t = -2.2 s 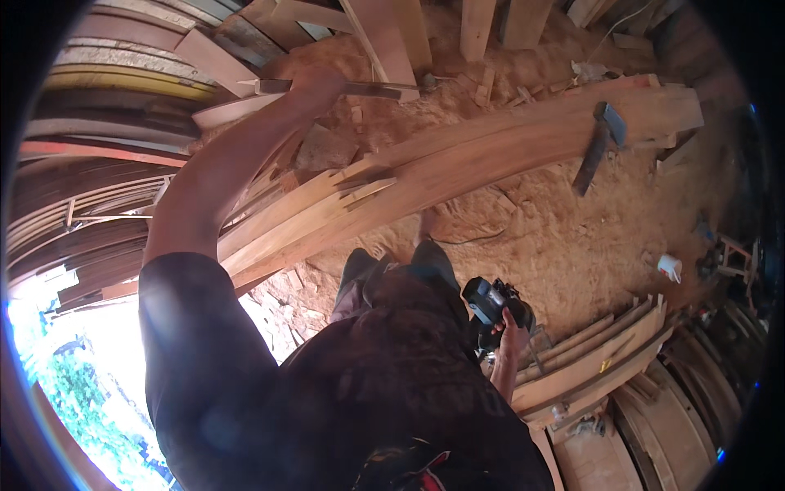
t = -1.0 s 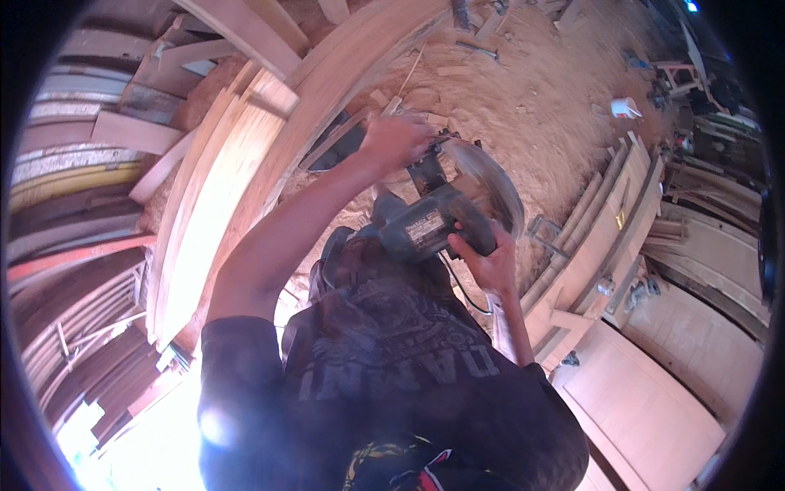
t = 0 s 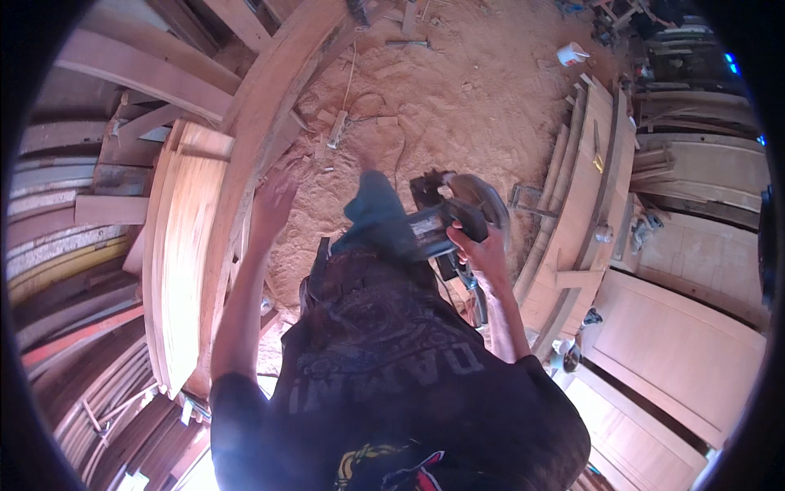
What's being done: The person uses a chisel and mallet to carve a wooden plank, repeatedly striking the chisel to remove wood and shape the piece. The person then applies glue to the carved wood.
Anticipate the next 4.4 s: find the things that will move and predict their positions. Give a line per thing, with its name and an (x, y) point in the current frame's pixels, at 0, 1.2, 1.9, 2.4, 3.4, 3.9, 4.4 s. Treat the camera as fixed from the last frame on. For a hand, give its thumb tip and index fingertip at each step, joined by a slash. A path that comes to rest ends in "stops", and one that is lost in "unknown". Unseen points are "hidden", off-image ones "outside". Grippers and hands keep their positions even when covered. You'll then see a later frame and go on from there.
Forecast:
circular saw: (454, 218) (475, 137) stops
stack of wooden planks with tenon ends: (182, 245) (182, 245) (182, 245) (182, 245) (204, 228) (229, 230) (228, 234)
left hand: (294, 184)/(287, 171) (315, 242)/(313, 251) (360, 249)/(357, 250) (210, 314)/(196, 318) (172, 251)/(162, 242) (197, 251)/(185, 254) (184, 286)/(160, 286)
right hand: (448, 231)/(454, 225) (467, 151)/(475, 145) (481, 205)/(481, 204) (304, 121)/(305, 109) (260, 143)/(263, 128) (298, 137)/(305, 126) (276, 161)/(274, 149)

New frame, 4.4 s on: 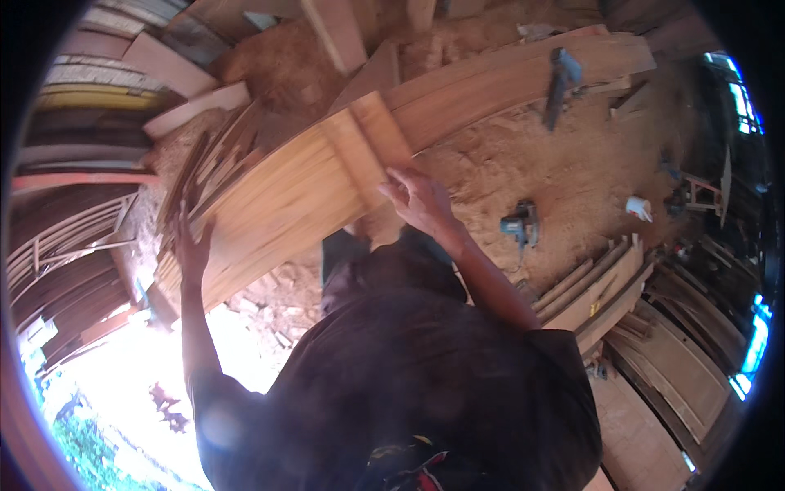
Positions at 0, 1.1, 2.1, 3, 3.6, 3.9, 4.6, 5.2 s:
chisel with frayed wooden handle: hidden (160, 296) hidden (295, 90) (305, 93) (306, 96) (323, 106) (321, 110)
short-handled hatchet used as a mallet: (561, 81) hidden (540, 193) (527, 95) (522, 85) (523, 87) (324, 58) (330, 66)
stack of wooden planks with tenon ends: (285, 203) (267, 223) stops
left hand: (209, 225)/(181, 208) (199, 326)/(203, 329) (97, 256)/(101, 252) (299, 58)/(305, 71) (317, 60)/(325, 77) (319, 63)/(326, 82) (349, 70)/(335, 61) (356, 77)/(335, 66)
right hand: (386, 185)/(389, 168) (512, 139)/(518, 150) (482, 195)/(495, 206) (496, 113)/(508, 117) (494, 110)/(504, 113) (494, 108)/(507, 113) (368, 60)/(354, 43) (370, 70)/(362, 51)

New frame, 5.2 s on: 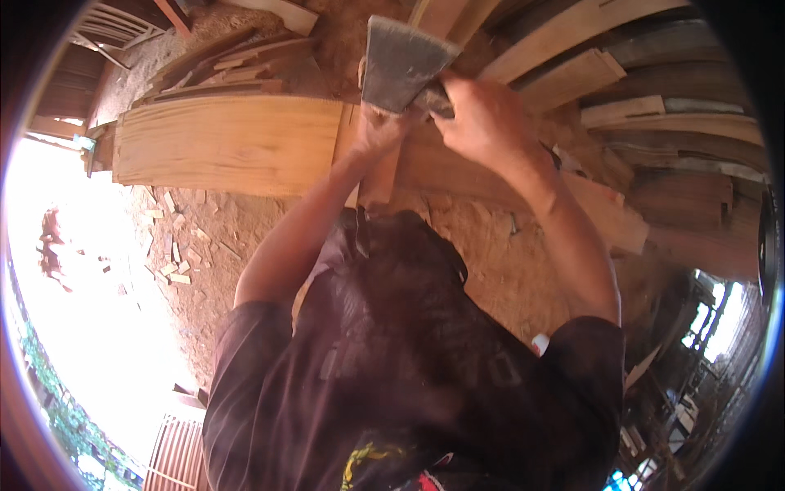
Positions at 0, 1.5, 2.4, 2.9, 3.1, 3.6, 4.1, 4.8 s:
chisel with frayed wooden handle: (374, 98) (306, 89) (314, 85) (302, 95) (274, 126) (286, 211) (289, 212) (350, 129)
short-handled hatchet used as a mallet: (417, 76) (472, 159) outside (366, 23) (430, 90) (414, 109) (445, 102) (495, 125)
left hand: (420, 97)/(414, 76) (311, 45)/(309, 66) (341, 60)/(334, 63) (313, 59)/(311, 69) (254, 76)/(260, 99) (298, 182)/(290, 189) (287, 176)/(280, 177) (369, 88)/(365, 96)
right hand: (437, 105)/(446, 86) (455, 180)/(465, 180) (369, 29)/outside (358, 73)/(362, 30) (406, 129)/(414, 108) (393, 135)/(399, 123) (416, 124)/(425, 117) (464, 149)/(477, 145)

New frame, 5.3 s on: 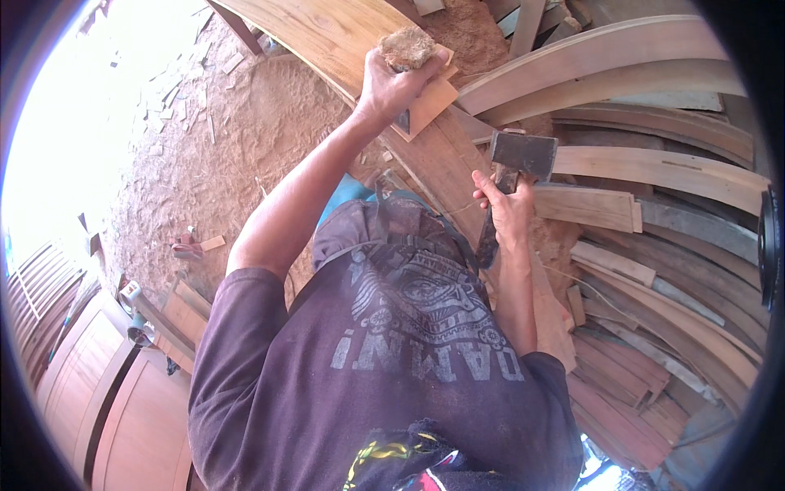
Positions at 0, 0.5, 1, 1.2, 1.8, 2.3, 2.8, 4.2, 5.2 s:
chisel with frayed wooden handle: (405, 74) (401, 73) (399, 73) (400, 95) (330, 112) (380, 83) (376, 88) (395, 103) (308, 91)
short-handled hatchet used as a mallet: (515, 169) (547, 74) (466, 12) (421, 40) (484, 146) (494, 125) (468, 70) (483, 84) (469, 189)
left hand: (449, 53)/(429, 68) (435, 58)/(421, 69) (429, 62)/(425, 51) (438, 71)/(433, 53) (353, 83)/(342, 99) (408, 63)/(398, 79) (398, 68)/(395, 77) (413, 110)/(407, 101) (344, 56)/(332, 70)
right hand: (476, 171)/(488, 179) (488, 92)/(509, 82) (433, 22)/outside (449, 71)/(448, 38) (458, 174)/(472, 152) (467, 159)/(484, 138) (453, 113)/(464, 82) (464, 125)/(478, 96) (446, 202)/(456, 201)

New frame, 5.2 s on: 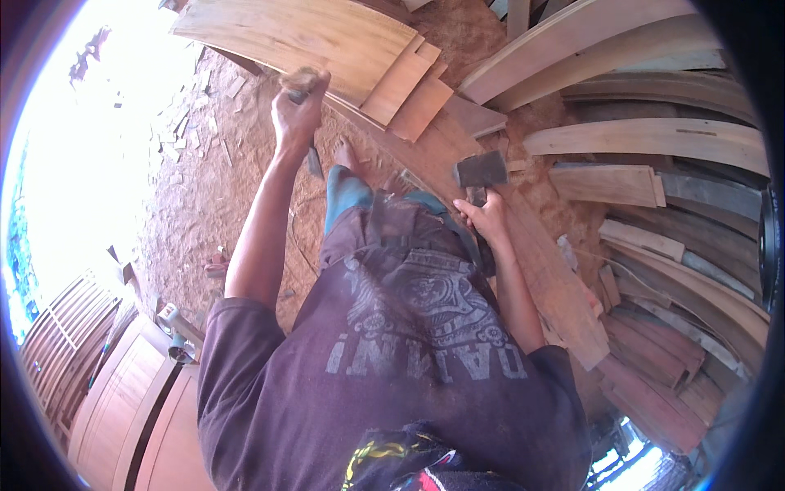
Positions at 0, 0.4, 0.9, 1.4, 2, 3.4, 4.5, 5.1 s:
chisel with frayed wooden handle: (303, 113) (341, 56) (347, 54) (348, 68) (288, 127) (177, 43) (199, 35) (204, 9)
short-handled hatchet used as a mallet: (480, 184) (482, 181) (483, 180) (341, 19) (478, 113) (501, 100) (480, 148) (365, 80)
stack of wooden planks with tenon ends: (313, 47) (313, 47) (313, 47) (313, 47) (313, 47) (286, 35) (303, 41) (286, 14)
left hand: (331, 74)/(323, 89) (366, 14)/(354, 37) (377, 18)/(368, 37) (367, 28)/(361, 39) (310, 98)/(303, 113) (204, 16)/(201, 20) (215, 27)/(212, 33) outside
right hand: (458, 200)/(469, 197) (459, 197)/(469, 197) (460, 194)/(471, 190) (381, 31)/(396, 8) (450, 145)/(465, 130) (468, 92)/(490, 98) (438, 131)/(454, 138) (338, 75)/(362, 82)

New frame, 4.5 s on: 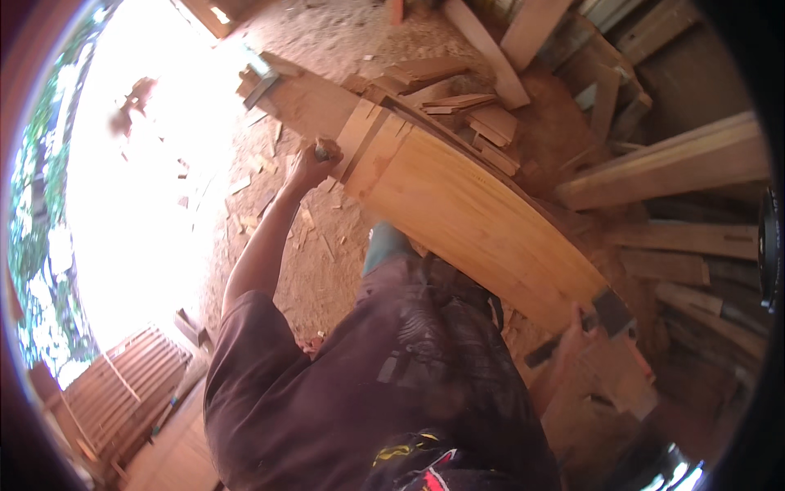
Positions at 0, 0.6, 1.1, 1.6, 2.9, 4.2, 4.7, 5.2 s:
chisel with frayed wooden handle: (319, 157) (326, 130) (331, 33) (400, 47) (415, 58) (424, 58) (416, 70) (395, 80)
short-handled hatchet used as a mallet: (601, 319) (532, 267) (536, 268) (536, 271) (534, 265) (505, 86) (584, 63) (433, 74)
stack of wooden planks with tenon ends: (478, 221) (415, 152) (399, 139) (377, 123) stops
left hand: (343, 153)/(333, 153) (354, 119)/(348, 116) (365, 29)/(356, 41) (423, 56)/(424, 45) (434, 72)/(433, 61) (424, 73)/(438, 61) (427, 84)/(434, 67) (413, 93)/(417, 79)
right hand: (575, 304)/(582, 304) (507, 257)/(523, 260) (511, 259)/(532, 261) (510, 264)/(527, 270) (507, 259)/(521, 261) (437, 80)/(445, 115) (457, 31)/(471, 51) (418, 97)/(435, 97)

